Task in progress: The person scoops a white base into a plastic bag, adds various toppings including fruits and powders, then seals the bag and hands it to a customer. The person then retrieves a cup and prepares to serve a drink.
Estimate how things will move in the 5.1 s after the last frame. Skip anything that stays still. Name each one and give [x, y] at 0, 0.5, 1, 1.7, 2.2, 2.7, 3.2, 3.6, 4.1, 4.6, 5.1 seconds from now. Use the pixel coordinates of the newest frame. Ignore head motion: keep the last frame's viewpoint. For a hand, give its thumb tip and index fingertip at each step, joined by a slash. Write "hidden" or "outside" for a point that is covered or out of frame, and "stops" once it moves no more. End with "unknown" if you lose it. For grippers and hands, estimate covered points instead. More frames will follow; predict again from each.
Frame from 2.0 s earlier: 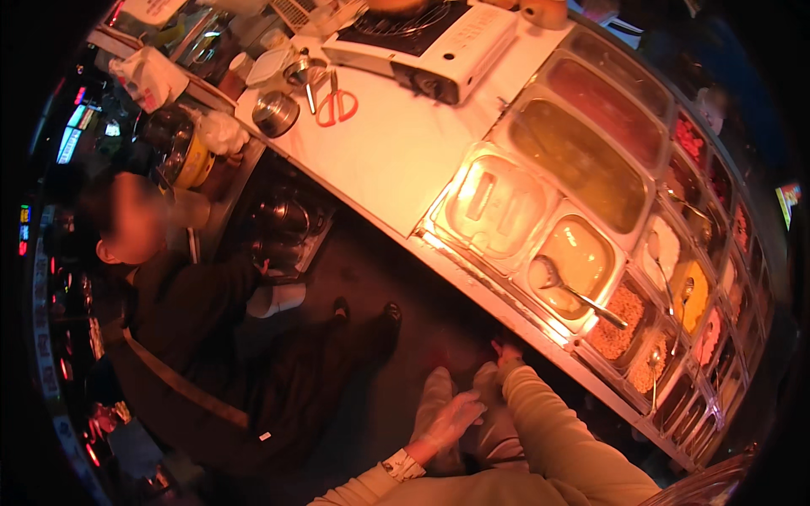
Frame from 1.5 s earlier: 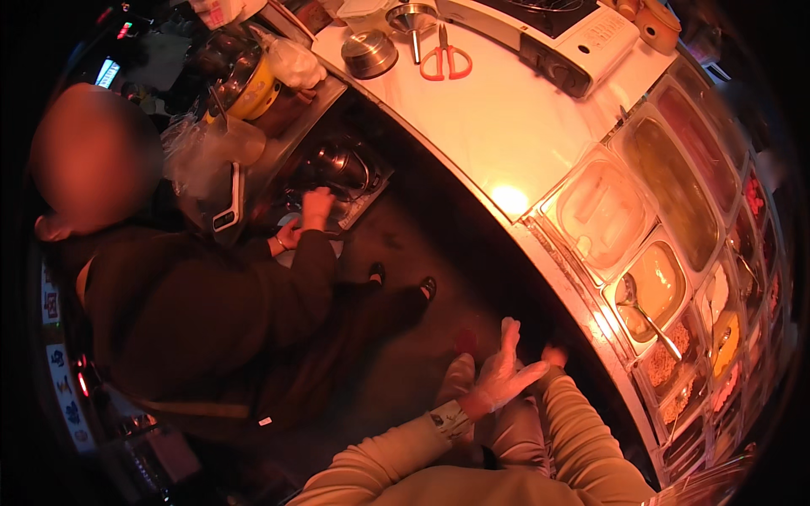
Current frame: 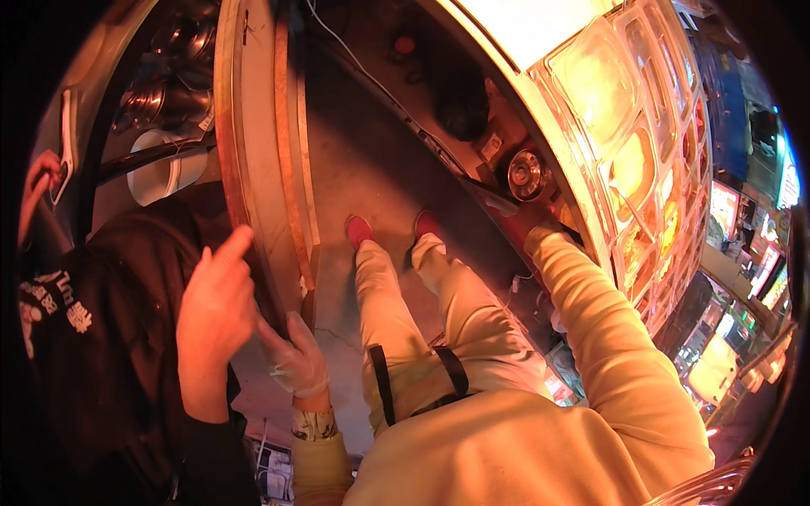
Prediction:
clay pot with spout and handle: hidden hidden hidden hidden hidden hidden hidden [639, 212] [558, 378] [544, 441] [541, 435]
long twisted metal bar spoon: hidden hidden hidden hidden hidden hidden outside [724, 339] [552, 481] [510, 440] [480, 410]
red cabinet door with a hanging bag: [516, 234] [501, 199] [497, 251] [516, 354] [519, 355] [519, 355] [519, 355] [519, 355] [519, 355] [530, 341] [530, 309]
cabinet door with wooden battens: [266, 164] [235, 144] [207, 82] stops
left hand: [289, 317]/[248, 305] [229, 317]/[211, 318] [423, 210]/[412, 181] [478, 264]/[474, 254] unknown
right hand: [513, 219]/[523, 206] [476, 204]/[485, 185] [489, 232]/[500, 227] [402, 379]/[403, 373] [410, 389]/[412, 388] [461, 327]/[461, 332] [483, 272]/[486, 266] [694, 374]/[718, 370] [558, 499]/[553, 486] [498, 389]/[494, 383] [478, 415]/[468, 414]

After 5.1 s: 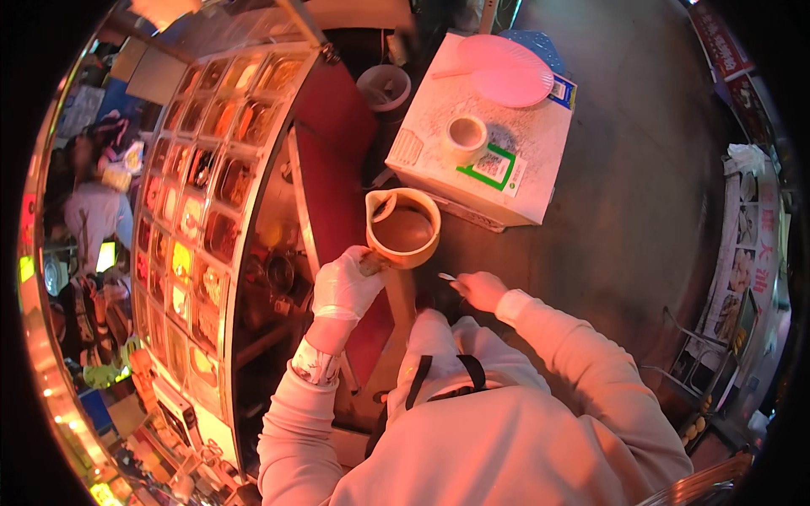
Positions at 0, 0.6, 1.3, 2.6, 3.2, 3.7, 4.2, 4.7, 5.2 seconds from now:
clay pot with spout and handle: [402, 228] [407, 54] [376, 55] [389, 25] [287, 360] [272, 441] [252, 386] [301, 292] [307, 273]
long twisted metal bar spoon: [448, 278] [560, 234] hidden [625, 155] [171, 446] [281, 463] [240, 401] [286, 302] [291, 277]
red cabinet door with a hanging bag: [344, 234] [344, 234] [344, 234] [344, 234] [344, 234] [347, 242] [416, 222] [398, 193] [398, 193]
left hand: [380, 271]/[365, 256] [399, 88]/[393, 87] [369, 76]/[378, 78] [387, 66]/[379, 61] [356, 351]/[342, 345] [317, 446]/[307, 442] [293, 400]/[282, 392] [328, 314]/[321, 307] [322, 283]/[315, 281]
right hand: [453, 285]/[463, 288] [559, 251]/[560, 261] [562, 291]/[563, 303] [627, 168]/[620, 183] [293, 364]/[276, 353] [323, 347]/[335, 335] [454, 300]/[447, 268] [374, 257]/[367, 250] [318, 254]/[321, 249]

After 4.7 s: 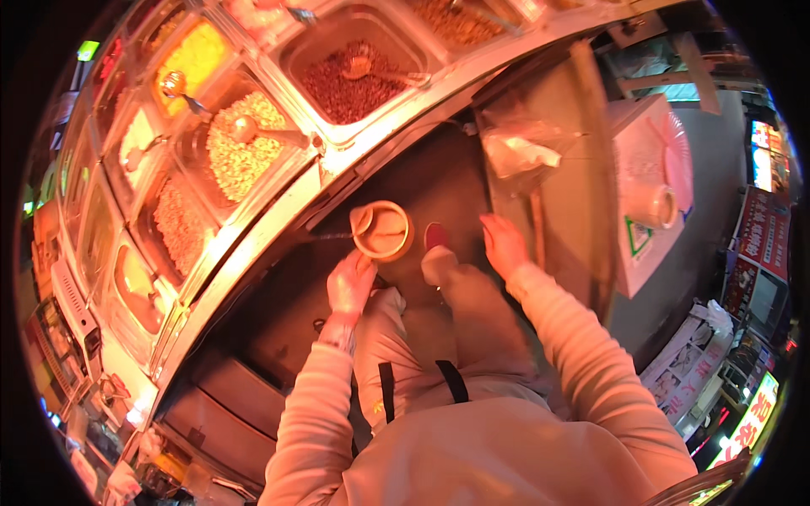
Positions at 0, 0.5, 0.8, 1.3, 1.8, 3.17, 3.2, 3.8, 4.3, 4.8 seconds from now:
clay pot with spout and handle: [381, 230] [349, 185] [341, 157] [335, 160] stops
long twisted metal bar spoon: [351, 235] [341, 183] [338, 163] [332, 169] stops
small printed plastic pouch: hidden hidden [271, 199] [271, 199] hidden [353, 243] [341, 245] [350, 230] [363, 211] [381, 205]
left hand: [374, 266]/[363, 250] [345, 202]/[335, 194] [350, 180]/[341, 174] [279, 194]/[286, 189] [283, 200]/[291, 203] [280, 300]/[280, 295] [267, 314]/[264, 308] [110, 382]/[104, 374] [127, 402]/[121, 398] [318, 325]/[304, 319]
right hand: [487, 232]/[481, 218] [360, 163]/[364, 158] [364, 134]/[364, 139] [371, 156]/[370, 152] [308, 195]/[302, 189] [298, 266]/[298, 263] [299, 269]/[298, 268] [330, 220]/[335, 223] [331, 192]/[333, 208] [344, 184]/[347, 212]

